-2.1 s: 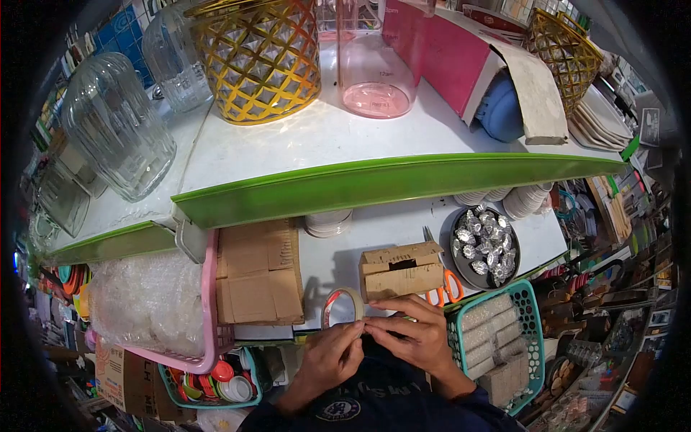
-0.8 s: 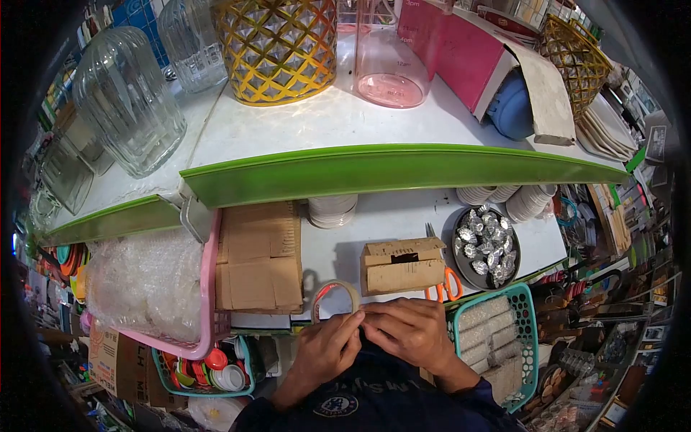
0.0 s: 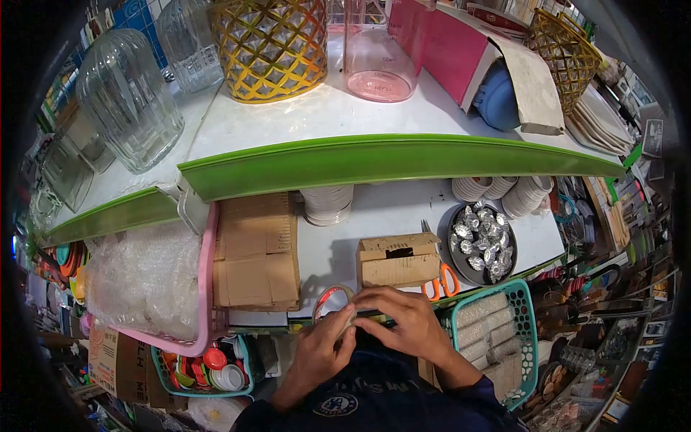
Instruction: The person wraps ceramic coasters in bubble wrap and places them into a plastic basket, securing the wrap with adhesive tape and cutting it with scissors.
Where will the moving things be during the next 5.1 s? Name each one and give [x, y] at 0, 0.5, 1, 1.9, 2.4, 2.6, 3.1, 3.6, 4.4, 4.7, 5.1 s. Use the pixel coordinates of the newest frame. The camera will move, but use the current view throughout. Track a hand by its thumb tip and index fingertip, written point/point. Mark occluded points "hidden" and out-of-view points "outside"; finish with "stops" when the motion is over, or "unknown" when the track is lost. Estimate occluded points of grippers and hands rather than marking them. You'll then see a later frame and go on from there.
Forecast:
roll of clear adhesive tape: [334, 307] [339, 313] [336, 324] [343, 318] [359, 312] [349, 307] [351, 306] [343, 301] stops
orange-handled scissors: [437, 269] [437, 269] [437, 269] [437, 269] [437, 269] [437, 269] [440, 268] [476, 277] [387, 321] [376, 319] [376, 319]
left hand: [353, 328]/[350, 302] [352, 338]/[356, 319] [334, 341]/[326, 308] [353, 327]/[335, 308] [348, 317]/[352, 316] [344, 315]/[349, 315] [343, 313]/[348, 315] [333, 305]/[338, 304] stops
right hand: [363, 318]/[361, 307] [369, 316]/[373, 307] [363, 323]/[365, 314] [363, 331]/[363, 319] [420, 298]/[427, 295] [447, 283]/[454, 282] [438, 289]/[449, 276] [458, 311]/[463, 282] [409, 345]/[401, 311] [403, 343]/[391, 308] [406, 340]/[393, 310]

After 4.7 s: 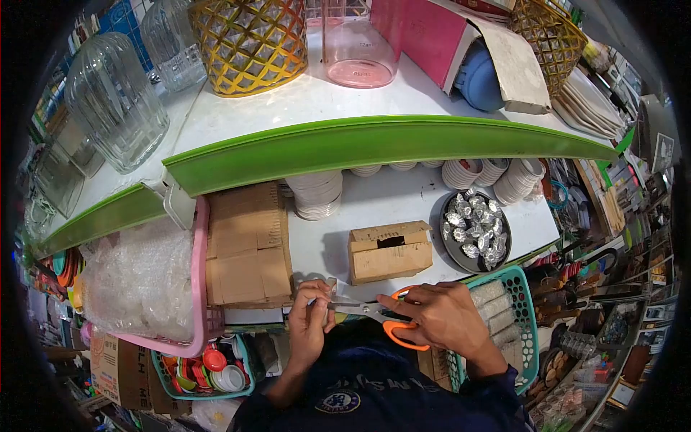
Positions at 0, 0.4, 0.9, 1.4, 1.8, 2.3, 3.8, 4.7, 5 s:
roll of clear adhesive tape: [328, 295] [331, 295] [341, 296] [314, 281] [320, 277] [322, 278] [330, 275] stops
orange-handled scissors: [369, 310] [369, 309] [381, 306] [468, 288] [453, 276] [431, 266] [432, 250] stops
left hand: [322, 298]/[326, 299] [324, 299]/[328, 300] [330, 299]/[334, 298] [371, 322]/[341, 277] [372, 321]/[343, 267] [371, 323]/[333, 264] [379, 292]/[326, 239] [364, 262]/[358, 245] [368, 265]/[357, 245]
right hand: [398, 334]/[385, 298] [401, 330]/[386, 300] [409, 331]/[397, 300] [461, 312]/[467, 277] [451, 296]/[460, 276] [428, 278]/[438, 260] [396, 278]/[399, 273] [424, 246]/[424, 244] [423, 247]/[424, 246]

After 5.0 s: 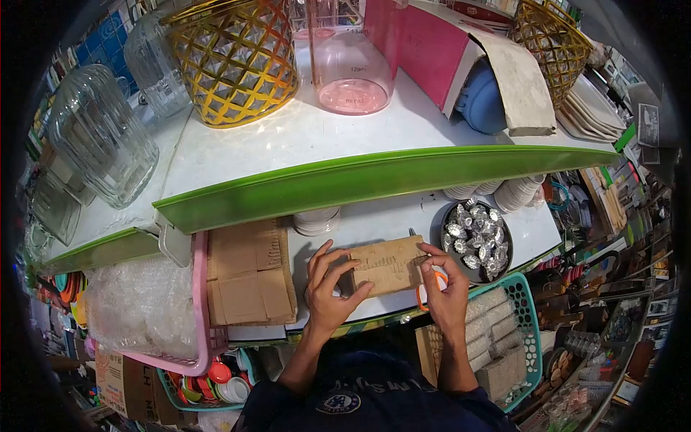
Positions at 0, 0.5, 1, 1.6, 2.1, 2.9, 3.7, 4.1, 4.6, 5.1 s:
left hand: [369, 284]/[357, 264] [373, 288]/[357, 260] [365, 286]/[352, 282] [365, 285]/[350, 277] [366, 284]/[349, 268] [373, 293]/[357, 276] [371, 295]/[363, 279] [372, 294]/[362, 280] stops
right hand: [424, 265]/[424, 264] [422, 269]/[422, 269] [421, 270]/[423, 270] [422, 271]/[424, 270] [422, 271]/[423, 270] [381, 266]/[383, 260] [365, 266]/[372, 260] [365, 264]/[376, 244] [363, 257]/[376, 241] [380, 251]/[382, 243]

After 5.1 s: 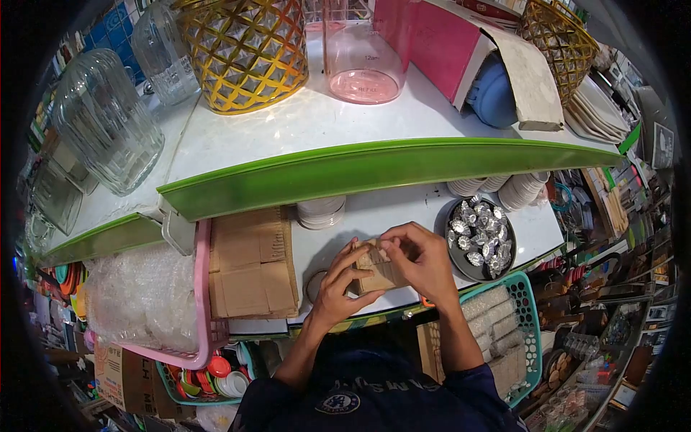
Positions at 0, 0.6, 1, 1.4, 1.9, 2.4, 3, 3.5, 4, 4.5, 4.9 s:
small cardboard box: [385, 267] [382, 280] [394, 286] [392, 260] [389, 260] [386, 262] [386, 266] [389, 264] stops
left hand: [380, 292]/[369, 277] [340, 267]/[339, 259] [342, 270]/[352, 263] [347, 283]/[353, 266] [375, 275]/[386, 259] [386, 288]/[380, 241] [382, 290]/[375, 242] [387, 290]/[369, 235] [385, 289]/[341, 229] [387, 285]/[341, 235] [380, 306]/[363, 274]
right hand: [386, 245]/[387, 236] [448, 264]/[443, 250] [435, 289]/[424, 259] [416, 283]/[422, 236] [409, 287]/[414, 239] [416, 283]/[414, 235] [382, 288]/[383, 246] [406, 289]/[407, 232] [404, 289]/[413, 233] [407, 288]/[414, 231] [424, 293]/[433, 250]

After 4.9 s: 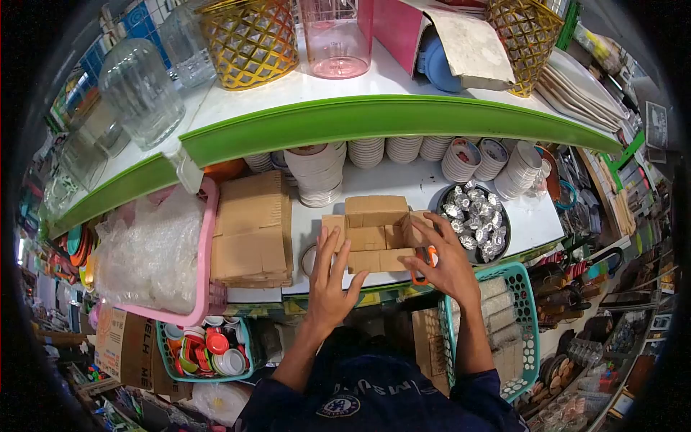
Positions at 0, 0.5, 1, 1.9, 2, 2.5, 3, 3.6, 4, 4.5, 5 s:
stack of white coasters with red flowers: hidden [229, 364] [229, 364] [233, 359] [233, 357] [232, 359] [233, 362] [227, 367] [227, 365] [234, 368] [280, 351]
left hand: [365, 272]/[347, 237] [310, 336]/[312, 327] [248, 374]/[249, 366] [231, 371]/[218, 363] [232, 370]/[220, 363] [231, 372]/[219, 363] [231, 374]/[221, 366] [227, 377]/[219, 370] [223, 373]/[225, 360] [220, 368]/[239, 352] [256, 351]/[282, 335]
right hand: [408, 262]/[416, 220] [363, 310]/[359, 307] [276, 348]/[274, 345] [231, 364]/[233, 346] [230, 364]/[232, 346] [226, 365]/[232, 350] [226, 368]/[233, 357] [229, 377]/[231, 365] [224, 381]/[227, 372] [232, 387]/[233, 379] [276, 354]/[282, 339]

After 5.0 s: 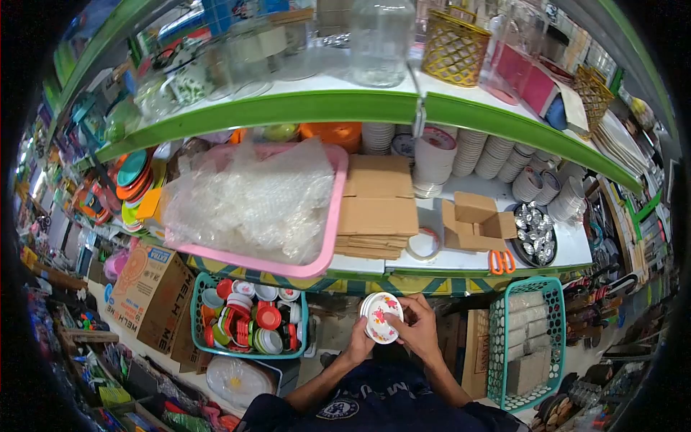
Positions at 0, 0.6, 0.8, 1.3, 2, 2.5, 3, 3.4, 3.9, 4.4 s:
stack of white coasters with red flowers: [381, 318] [387, 306] [354, 321] [290, 344] [278, 355] [282, 358] [287, 355] [278, 356] hidden hidden
stack of white coasters with green pattern: [271, 341] [271, 341] [271, 341] [271, 341] [268, 337] [269, 338] [281, 336] [285, 336] [345, 346] [413, 324]
left hand: [361, 314]/[383, 303] [371, 306]/[388, 294] [340, 318]/[358, 305] [276, 344]/[293, 333] [271, 351]/[272, 346] [277, 353]/[274, 347] [282, 350]/[289, 345] [271, 353]/[284, 344] [324, 333]/[356, 329] [398, 313]/[417, 310]
right hand: [386, 317]/[393, 302] [390, 305]/[397, 291] [360, 320]/[365, 308] [301, 332]/[297, 321] [265, 337]/[275, 333] [264, 338]/[278, 330] [279, 335]/[284, 327] [292, 328]/[283, 316] [347, 334]/[339, 323] [422, 313]/[424, 294]

